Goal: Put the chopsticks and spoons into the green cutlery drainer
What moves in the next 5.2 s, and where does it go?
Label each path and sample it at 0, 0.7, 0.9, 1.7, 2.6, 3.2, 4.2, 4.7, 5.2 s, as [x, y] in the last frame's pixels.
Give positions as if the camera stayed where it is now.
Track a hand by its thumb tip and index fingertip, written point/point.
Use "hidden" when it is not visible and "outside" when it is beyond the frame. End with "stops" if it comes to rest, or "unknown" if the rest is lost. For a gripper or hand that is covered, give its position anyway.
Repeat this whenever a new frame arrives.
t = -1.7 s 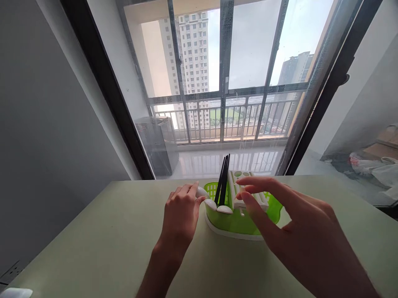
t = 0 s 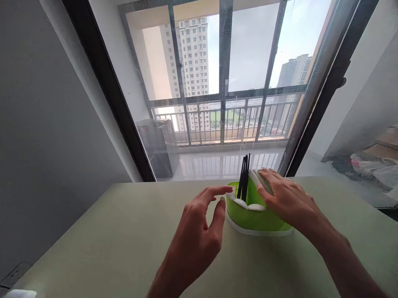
green cutlery drainer: [258, 211] [284, 204] [287, 203] stops
left hand: [224, 200]/[233, 187] [225, 209]/[231, 198] [228, 204]/[231, 192] outside/[313, 289] [224, 231]/[244, 245] [228, 219]/[228, 239] [227, 220]/[225, 238] stops
right hand: [259, 182]/[259, 172] [288, 173]/[285, 166] [276, 171]/[274, 161] unknown

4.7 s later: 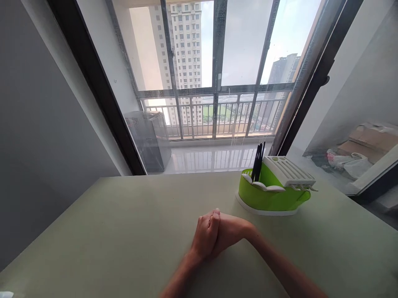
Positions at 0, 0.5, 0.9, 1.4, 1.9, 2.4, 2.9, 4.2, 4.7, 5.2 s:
green cutlery drainer: [272, 190] [272, 190] [272, 190] [272, 190] [272, 190] [272, 190] [270, 190] [216, 201] [213, 205] [214, 209]
left hand: [217, 210]/[215, 227] [217, 210]/[215, 226] [217, 209]/[216, 225] [219, 209]/[216, 225] [216, 207]/[218, 228] [229, 216]/[233, 232] [229, 217]/[233, 233] unknown
right hand: [208, 256]/[215, 245] [207, 254]/[215, 243] [207, 254]/[215, 243] [208, 254]/[215, 244] [215, 245]/[217, 242] [263, 161]/[262, 153] [267, 164]/[273, 158] [206, 205]/[206, 183] [208, 211]/[202, 190] [207, 217]/[200, 192]

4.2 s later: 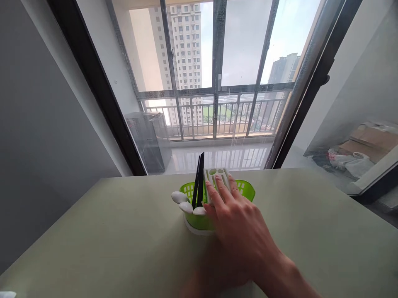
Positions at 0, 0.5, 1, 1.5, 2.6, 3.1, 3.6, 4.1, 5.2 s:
green cutlery drainer: [216, 201] [214, 205] [214, 209] stops
bunch of black chopsticks: [199, 182] [199, 182] [199, 182] [199, 182] [124, 199] outside outside stops
white spoon: [187, 208] [187, 208] [187, 208] [187, 208] [187, 208] [187, 208] [187, 208] [187, 208] [177, 208]
white spoon: [200, 211] [200, 211] [200, 211] [200, 211] [200, 211] [200, 211] [200, 211] [200, 211] [177, 211]
right hand: [207, 205]/[207, 183] [209, 211]/[203, 189] [208, 217]/[201, 192] [206, 219]/[201, 191] [221, 226]/[201, 195] [218, 226]/[202, 197] [220, 230]/[202, 198] [219, 229]/[202, 196] [222, 229]/[200, 194]

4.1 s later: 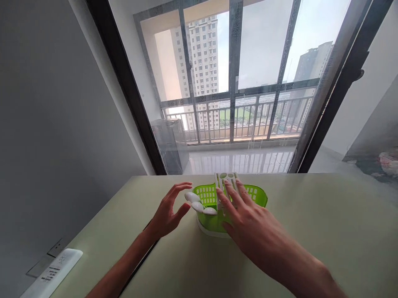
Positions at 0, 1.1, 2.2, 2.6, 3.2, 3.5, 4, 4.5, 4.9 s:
green cutlery drainer: [228, 204] [228, 204] [228, 204] [228, 204] [228, 204] [228, 204] [223, 200] [185, 183] [165, 182]
white spoon: [193, 198] [190, 189] [158, 261] [153, 261] [146, 260] stops
white spoon: [198, 206] [193, 194] [168, 259] [172, 260] [168, 248] stops
white spoon: [210, 211] [194, 198] [172, 246] [174, 245] [172, 241] stops
left hand: [192, 205]/[194, 188] [192, 181]/[189, 186] [184, 222]/[169, 233] [183, 223]/[173, 233] [175, 203]/[171, 206] [218, 210]/[216, 195] [238, 207]/[239, 190] [178, 178]/[183, 170] [156, 178]/[160, 168]
right hand: [231, 219]/[216, 190] [233, 218]/[214, 188] [232, 220]/[215, 189] [233, 220]/[215, 189] [232, 219]/[215, 189] [229, 211]/[214, 186] [241, 184]/[235, 167] [262, 162]/[237, 168] [257, 164]/[231, 169]

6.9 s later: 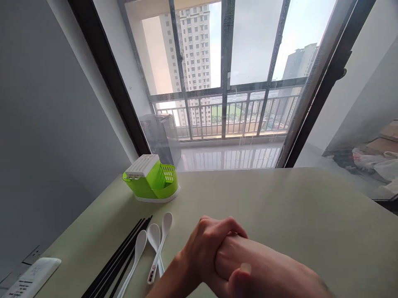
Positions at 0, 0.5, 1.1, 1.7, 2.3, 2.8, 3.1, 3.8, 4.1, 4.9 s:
left hand: [257, 295]/[242, 247] [234, 266]/[231, 248] [219, 268]/[212, 235] [218, 267]/[213, 236] [217, 267]/[213, 236] [218, 268]/[214, 237] [218, 268]/[214, 237] [217, 275]/[216, 245] outside/[171, 294] outside/[81, 294]
right hand: [214, 281]/[223, 278] [211, 275]/[198, 279] [219, 256]/[214, 230] [222, 254]/[214, 232] stops

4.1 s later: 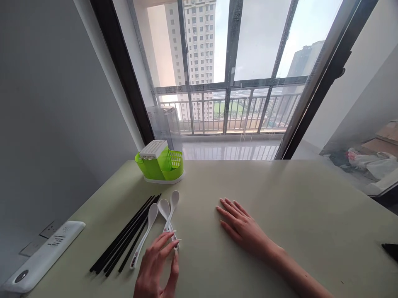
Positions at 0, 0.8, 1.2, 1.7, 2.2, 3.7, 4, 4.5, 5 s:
bunch of black chopsticks: [128, 233] [128, 234] [135, 227] [140, 217] [135, 209] [221, 221] [217, 241] stops
white spoon: [146, 233] [146, 233] [146, 233] [146, 233] [146, 233] [146, 233] [146, 233] [146, 233] [151, 223]
white spoon: [169, 222] [169, 222] [169, 222] [169, 222] [169, 222] [169, 222] [169, 222] [169, 222] [163, 216]
left hand: [176, 260]/[181, 242] [120, 253]/[105, 246] [128, 239]/[117, 232] [126, 234]/[127, 235] [121, 229]/[124, 228] [215, 239]/[215, 233] [213, 226]/[201, 213] [168, 221]/[154, 209] [160, 223]/[151, 219]
right hand: [223, 224]/[216, 208] [223, 223]/[216, 208] [223, 223]/[216, 208] [223, 223]/[215, 208] [223, 222]/[215, 207] [229, 214]/[222, 200] [239, 207]/[232, 197] [241, 206]/[235, 199] [239, 207]/[235, 199]

